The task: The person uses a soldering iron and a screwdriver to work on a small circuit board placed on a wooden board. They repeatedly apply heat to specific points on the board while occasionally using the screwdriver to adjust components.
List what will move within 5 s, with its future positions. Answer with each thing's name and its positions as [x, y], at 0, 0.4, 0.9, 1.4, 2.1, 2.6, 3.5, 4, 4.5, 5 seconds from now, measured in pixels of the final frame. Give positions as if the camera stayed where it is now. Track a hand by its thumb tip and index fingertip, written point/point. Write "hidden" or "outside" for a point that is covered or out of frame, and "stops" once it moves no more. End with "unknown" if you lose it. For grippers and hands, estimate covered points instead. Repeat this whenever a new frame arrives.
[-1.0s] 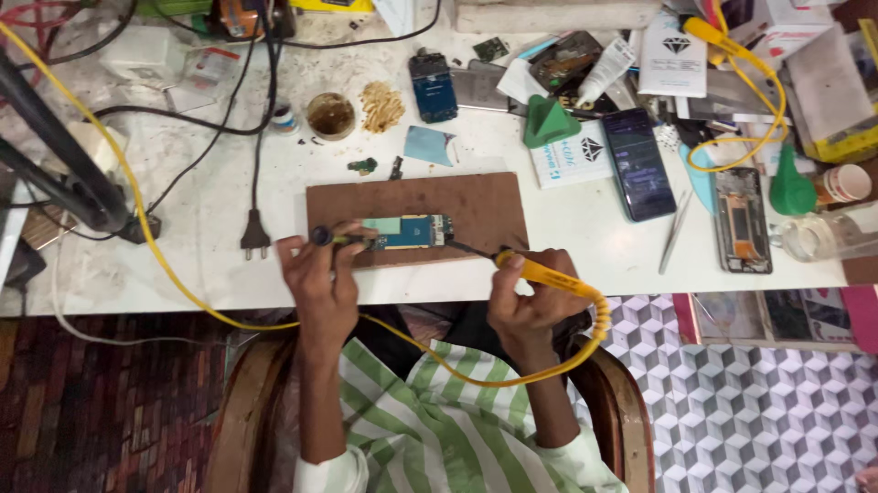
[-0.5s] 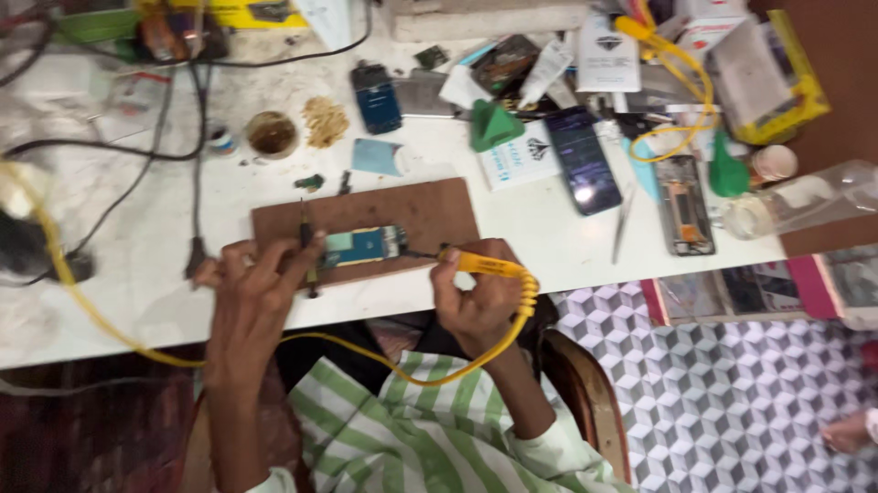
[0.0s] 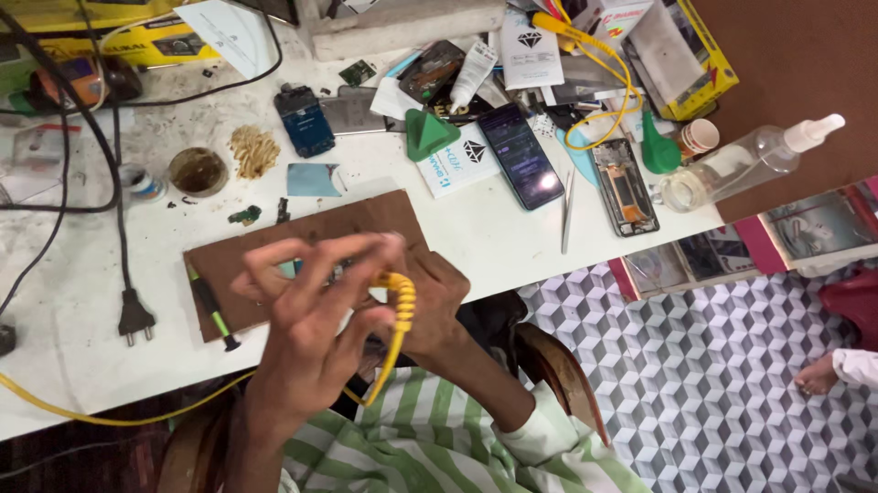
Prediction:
yellow soldering iron: [388, 281] [395, 271] [399, 267] [398, 262] [370, 250] [370, 243] [401, 268] [419, 267] [401, 273] [403, 273]
black and green screwdriver: [209, 301] [209, 301] [209, 301] [209, 301] [209, 301] [209, 301] [209, 301] [148, 331] [154, 332] [169, 337]
left hand: [388, 308]/[397, 251] [403, 275]/[411, 243] [406, 271]/[407, 230] [414, 267]/[412, 225] [378, 246]/[388, 216] [380, 251]/[381, 225] [405, 283]/[400, 244] [193, 355]/[166, 315] [171, 344]/[158, 322] [189, 338]/[167, 325]
right hand: [357, 280]/[380, 276] [449, 222]/[497, 166] [480, 179]/[533, 129] [480, 172]/[546, 110] [507, 166]/[596, 146] [460, 287]/[471, 271] [396, 284]/[407, 251] [421, 252]/[424, 256] [406, 258]/[413, 264] [407, 259]/[411, 266]

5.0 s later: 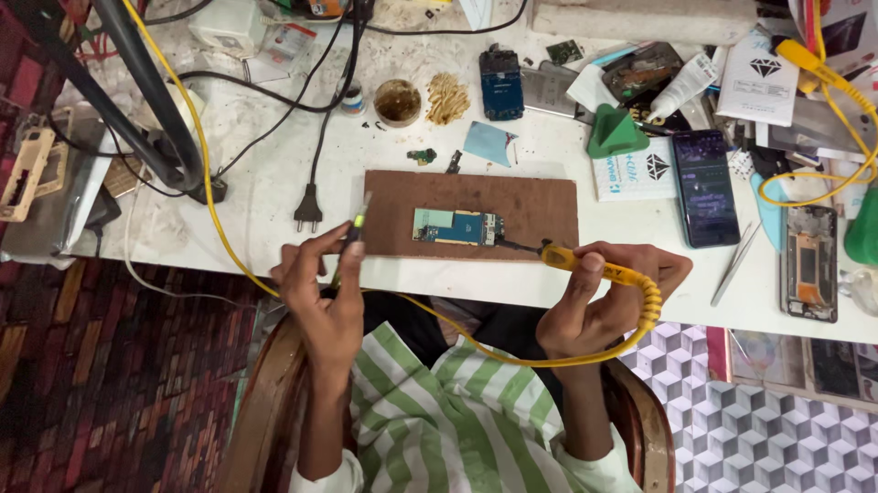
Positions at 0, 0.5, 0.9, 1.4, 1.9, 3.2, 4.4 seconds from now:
yellow soldering iron: [576, 263] [584, 258] [562, 256] [560, 243] [574, 240] [585, 246] [590, 248]
black and green screwdriver: [351, 240] [399, 247] [378, 222] [389, 230] [406, 241] stops
left hand: [361, 247]/[349, 230] [416, 249]/[395, 242] [388, 223]/[371, 215] [523, 278]/[516, 207] [574, 248]/[596, 221] [583, 258]/[601, 227] [404, 296]/[421, 276]
right hand: [592, 251]/[581, 260] [600, 241]/[587, 254] [566, 241]/[563, 255] [553, 228]/[548, 236] [604, 236]/[648, 189] [562, 289]/[609, 242] [611, 231]/[607, 247]

